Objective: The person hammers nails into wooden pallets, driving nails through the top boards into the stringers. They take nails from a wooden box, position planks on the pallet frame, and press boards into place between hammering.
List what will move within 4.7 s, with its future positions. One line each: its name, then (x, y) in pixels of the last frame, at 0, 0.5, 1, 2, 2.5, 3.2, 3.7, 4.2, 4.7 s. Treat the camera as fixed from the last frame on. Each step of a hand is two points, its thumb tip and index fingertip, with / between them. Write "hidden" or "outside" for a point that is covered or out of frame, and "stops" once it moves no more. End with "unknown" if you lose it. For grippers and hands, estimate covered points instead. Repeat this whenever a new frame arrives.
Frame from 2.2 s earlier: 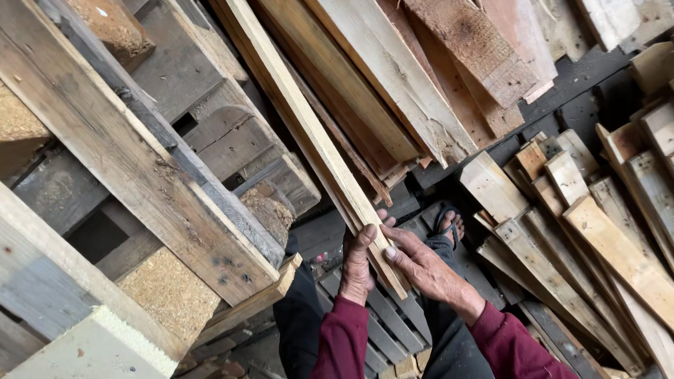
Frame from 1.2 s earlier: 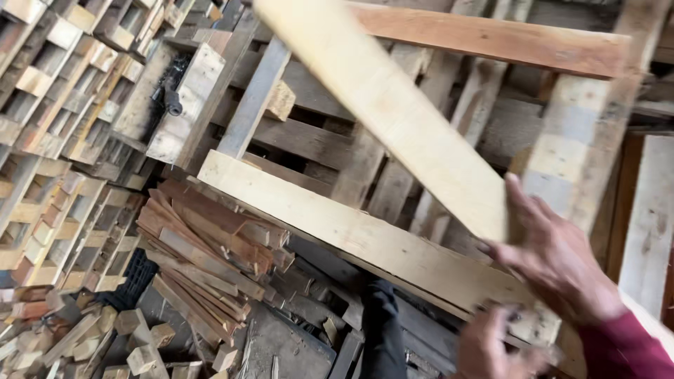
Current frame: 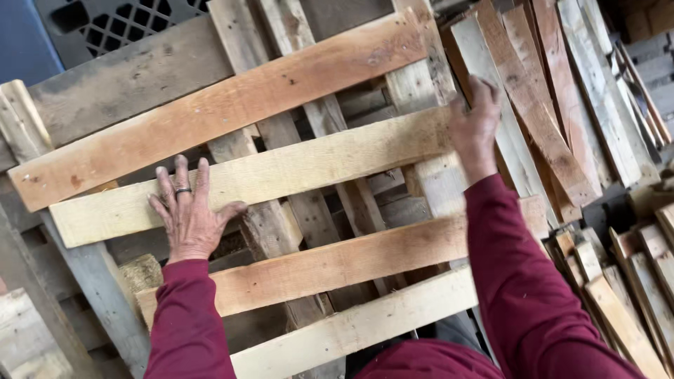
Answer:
orange-brown plank: (342, 263) (342, 263) (342, 263) (339, 270) (334, 290) (266, 228) (269, 226) (268, 222) (275, 218)
left hand: (249, 207)/(209, 158) (289, 185)/(274, 160) (319, 204)/(289, 156) (376, 295)/(371, 233) (352, 320)/(334, 269) (314, 249)/(274, 201) (316, 249)/(278, 205) (314, 242)/(275, 200) (351, 322)/(336, 271)
right hand: (460, 86)/(465, 73) (457, 105)/(453, 95) (434, 142)/(432, 133) (520, 148)/(514, 139) (499, 228)/(503, 217) (440, 170)/(444, 162) (443, 162)/(444, 156) (442, 157)/(443, 151) (521, 211)/(518, 206)

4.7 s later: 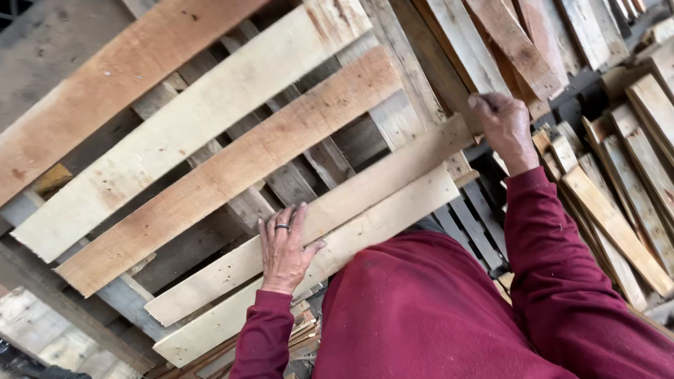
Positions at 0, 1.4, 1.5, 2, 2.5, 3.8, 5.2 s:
thin pinkish-beige plank: (316, 218) (262, 211) (261, 210) (249, 225) (386, 52) (402, 19) (402, 19)
narrow pale rough-sawn plank: (465, 42) (465, 42) (465, 42) (465, 42) (465, 42) (425, 20) (286, 222)
left hand: (326, 244)/(301, 202) (297, 221)/(253, 189) (297, 218)/(253, 188) (291, 220)/(255, 188) (448, 136)/(489, 113) (435, 134)/(436, 128) (284, 263)/(280, 270)
right hand: (472, 105)/(470, 100) (422, 105)/(419, 102) (423, 104)/(419, 101) (429, 105)/(429, 101) (520, 214)/(535, 203) (422, 102)/(437, 103) (328, 215)/(310, 194)

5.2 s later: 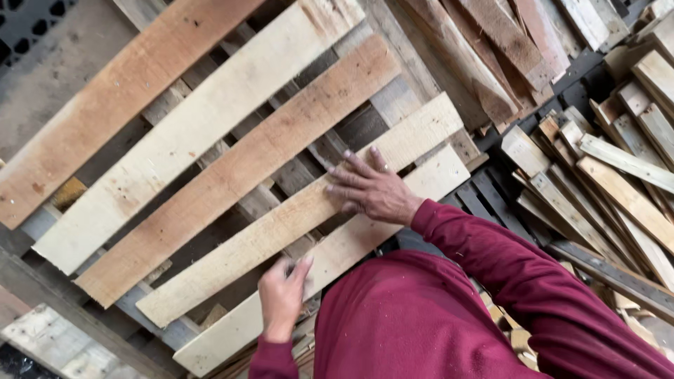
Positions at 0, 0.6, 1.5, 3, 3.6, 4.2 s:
wide cream plank with brown stains: (198, 124) (198, 124) (198, 124) (213, 138) (212, 149) (126, 96)
narrow pale rough-sawn plank: (305, 211) (291, 214) (295, 211) (273, 208) stops
left hand: (305, 254)/(301, 263) (325, 214)/(305, 183) (403, 162)/(381, 118) (300, 106)/(255, 68) (283, 115)/(248, 72) (328, 158)/(319, 148)
right hand: (344, 205)/(325, 185) (428, 115)/(426, 108) (419, 118)/(417, 112) (372, 39)/(374, 34) (360, 27)/(363, 25) (370, 68)/(368, 54)

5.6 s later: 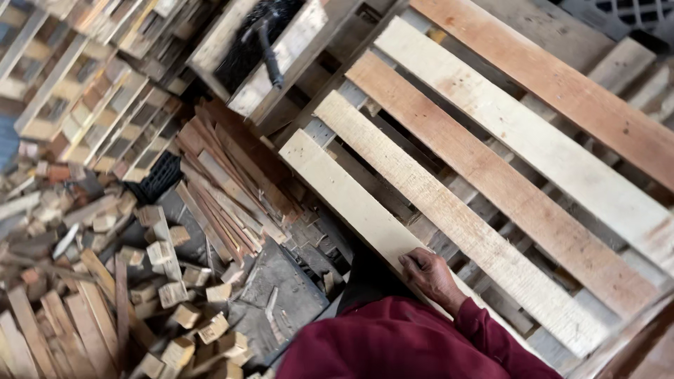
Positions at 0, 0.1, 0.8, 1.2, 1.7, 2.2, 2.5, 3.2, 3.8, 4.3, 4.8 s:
handful of dark nails: hidden hidden hidden hidden hidden (254, 100) (252, 75) (249, 78) (240, 73) (240, 69) (241, 67)
right hand: (402, 260)/(405, 267) (403, 257)/(404, 263) (394, 242)/(395, 247) (254, 112)/(254, 108) (239, 95)/(240, 72) (249, 96)/(254, 91) (248, 68)/(257, 71) (244, 54)/(250, 52) (245, 69)/(254, 74) (243, 64)/(251, 59) (240, 69)/(246, 67)

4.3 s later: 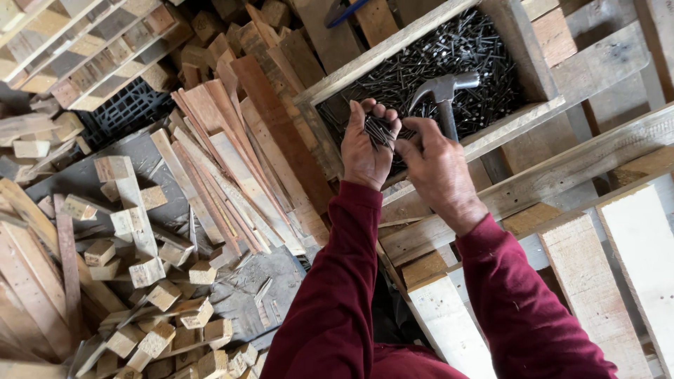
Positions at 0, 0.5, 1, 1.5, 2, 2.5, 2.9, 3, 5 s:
claw hammer with black grip: (450, 132) (450, 132) (450, 132) (450, 132) (450, 156) (516, 231) outside outside outside
handful of dark nails: (379, 131) (386, 134) (374, 142) (381, 144) (390, 174) (375, 264) (550, 342) outside hidden
left hand: (350, 104)/(371, 104) (363, 106)/(374, 104) (336, 110)/(354, 105) (361, 109)/(375, 101) (385, 154)/(395, 151) (380, 241)/(385, 245) (560, 345)/(553, 338) outside outside
right hand: (397, 141)/(406, 126) (386, 143)/(393, 136) (387, 147)/(391, 143) (409, 138)/(411, 142) (426, 174)/(459, 143) (519, 287)/(521, 243) outside outside outside

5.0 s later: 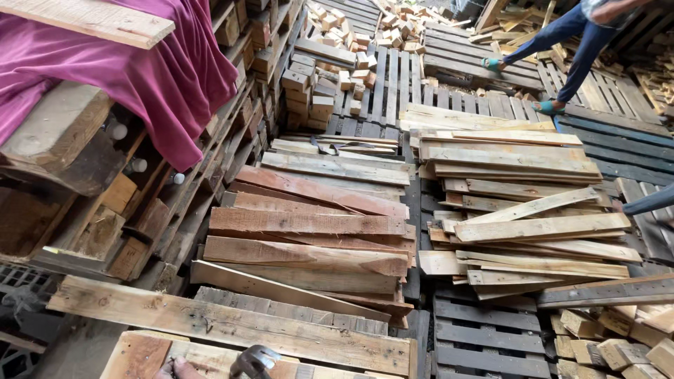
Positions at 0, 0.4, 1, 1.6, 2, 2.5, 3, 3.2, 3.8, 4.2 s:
claw hammer with black grip: (255, 363) outside outside outside outside (217, 356) (206, 362) (190, 317) (180, 309) (170, 303)
handful of dark nails: hidden hidden (172, 358) (170, 357) (172, 359) (178, 355) (177, 357) (148, 372) outside outside

